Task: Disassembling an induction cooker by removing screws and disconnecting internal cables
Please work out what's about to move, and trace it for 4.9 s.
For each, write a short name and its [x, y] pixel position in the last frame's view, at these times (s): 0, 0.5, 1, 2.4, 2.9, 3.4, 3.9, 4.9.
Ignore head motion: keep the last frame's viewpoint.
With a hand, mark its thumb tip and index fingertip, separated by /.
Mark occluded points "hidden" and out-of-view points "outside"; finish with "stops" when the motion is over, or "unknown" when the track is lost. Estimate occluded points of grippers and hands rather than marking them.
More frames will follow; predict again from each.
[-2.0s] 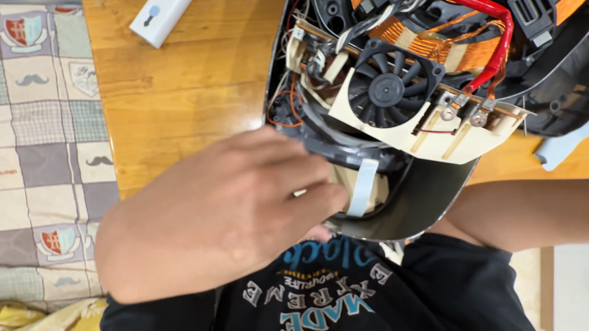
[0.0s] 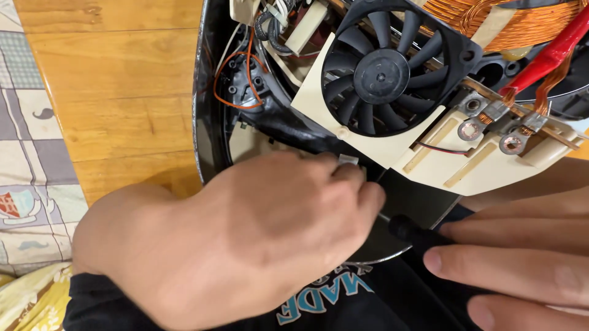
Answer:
black-handled screwdriver: hidden hidden [416, 239] outside [403, 318] outside [398, 324] outside
opened induction cooker with fan and copper coil: [433, 64] [425, 65] [434, 61] [434, 43] [425, 44] [417, 42] [408, 45] [407, 42]
left hand: [323, 239]/[337, 209] [328, 273]/[340, 211] [338, 269]/[329, 218] [286, 257]/[291, 234] [288, 261]/[306, 237] [285, 262]/[314, 239] [286, 263]/[316, 235] [286, 259]/[302, 238]

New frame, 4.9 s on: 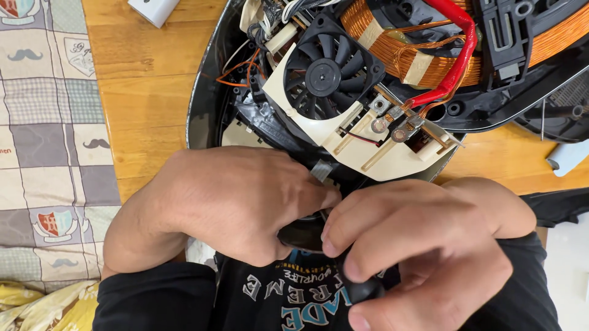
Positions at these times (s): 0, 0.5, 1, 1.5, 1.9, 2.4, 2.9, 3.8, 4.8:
black-handled screwdriver: [359, 285] [370, 279] [375, 280] [372, 279] [369, 283] [370, 285] [373, 285] [367, 281] [364, 278]
left hand: [283, 240]/[298, 226] [286, 241]/[304, 230] [283, 241]/[309, 225] [287, 243]/[303, 227] [288, 245]/[301, 228] [287, 247]/[312, 223] [290, 248]/[311, 224] [287, 251]/[309, 223] [284, 247]/[313, 222]
right hand: [352, 317]/[366, 315] [380, 320]/[379, 318] [383, 321]/[386, 318] [386, 326]/[387, 319] [383, 323]/[384, 324] [383, 325]/[384, 323] [387, 319]/[387, 320] [381, 325]/[377, 319] [385, 292]/[369, 314]

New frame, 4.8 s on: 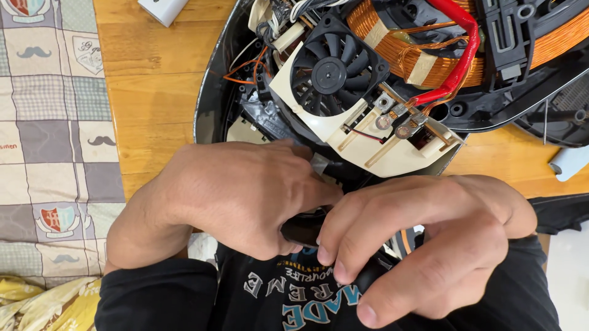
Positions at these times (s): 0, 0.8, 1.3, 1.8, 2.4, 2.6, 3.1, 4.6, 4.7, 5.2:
left hand: [287, 244]/[315, 220] [295, 253]/[323, 217] [319, 252]/[316, 234] [314, 251]/[320, 232] [315, 250]/[328, 226] [315, 254]/[322, 231] [312, 252]/[319, 228] stops
right hand: [387, 288]/[371, 309] [399, 265]/[378, 306] [384, 268]/[372, 309] [379, 298]/[372, 308] [377, 312]/[366, 309] [391, 282]/[372, 308] [372, 297]/[373, 311] [377, 302]/[374, 307] [375, 306]/[372, 309] [379, 295]/[375, 303]

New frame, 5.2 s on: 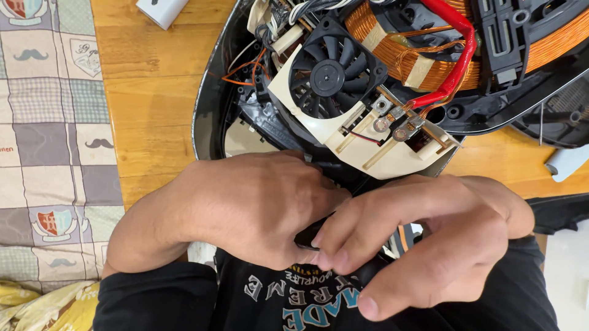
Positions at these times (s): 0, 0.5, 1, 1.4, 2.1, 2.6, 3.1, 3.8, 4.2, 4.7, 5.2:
black-handled screwdriver: [365, 269] [365, 273] [364, 270] [364, 273] [363, 273] [363, 274] [362, 270] [364, 275] [366, 280] [368, 282] [368, 285]
left hand: [311, 255]/[317, 231] [311, 255]/[314, 229] [308, 253]/[312, 219] [308, 256]/[312, 223] [312, 261]/[313, 229] [315, 259]/[316, 224] [316, 265]/[310, 225] [311, 260]/[320, 223] [316, 259]/[320, 222] [318, 259]/[317, 226] [309, 258]/[316, 226]
right hand: [380, 296]/[376, 304] [379, 304]/[372, 303] [382, 265]/[366, 303] [369, 296]/[368, 302] [377, 274]/[366, 307] [376, 261]/[368, 306] [383, 265]/[367, 309] [364, 299]/[364, 312] [373, 305]/[371, 316] [378, 313]/[374, 319] [377, 306]/[372, 321]

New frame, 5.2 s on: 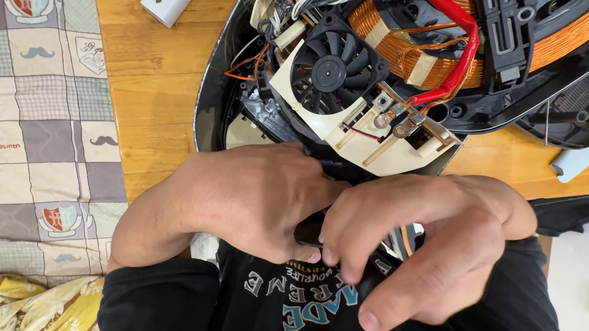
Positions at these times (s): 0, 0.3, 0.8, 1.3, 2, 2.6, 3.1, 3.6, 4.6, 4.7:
right hand: [378, 300]/[373, 314] [394, 299]/[367, 315] [399, 287]/[366, 310] [392, 300]/[366, 313] [382, 292]/[373, 316] [372, 315]/[373, 312] [381, 304]/[375, 311] [375, 299]/[377, 307] [383, 318]/[383, 318] [385, 302]/[378, 315]

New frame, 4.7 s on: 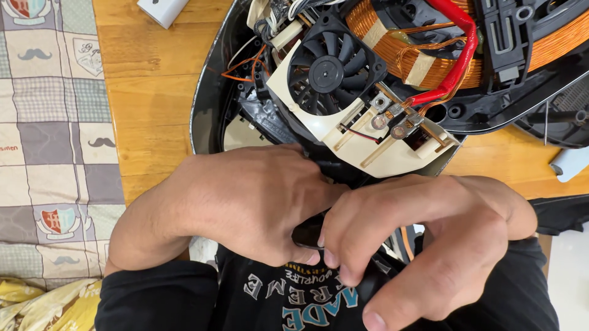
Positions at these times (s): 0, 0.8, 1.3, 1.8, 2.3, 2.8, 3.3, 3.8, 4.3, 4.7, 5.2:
right hand: [385, 304]/[379, 317] [380, 304]/[380, 318] [381, 304]/[378, 320] [381, 313]/[376, 317] [383, 325]/[384, 322] [386, 315]/[384, 320] [384, 320]/[382, 321] [386, 305]/[378, 314] [397, 293]/[377, 317] [385, 321]/[380, 322] [390, 316]/[376, 323]

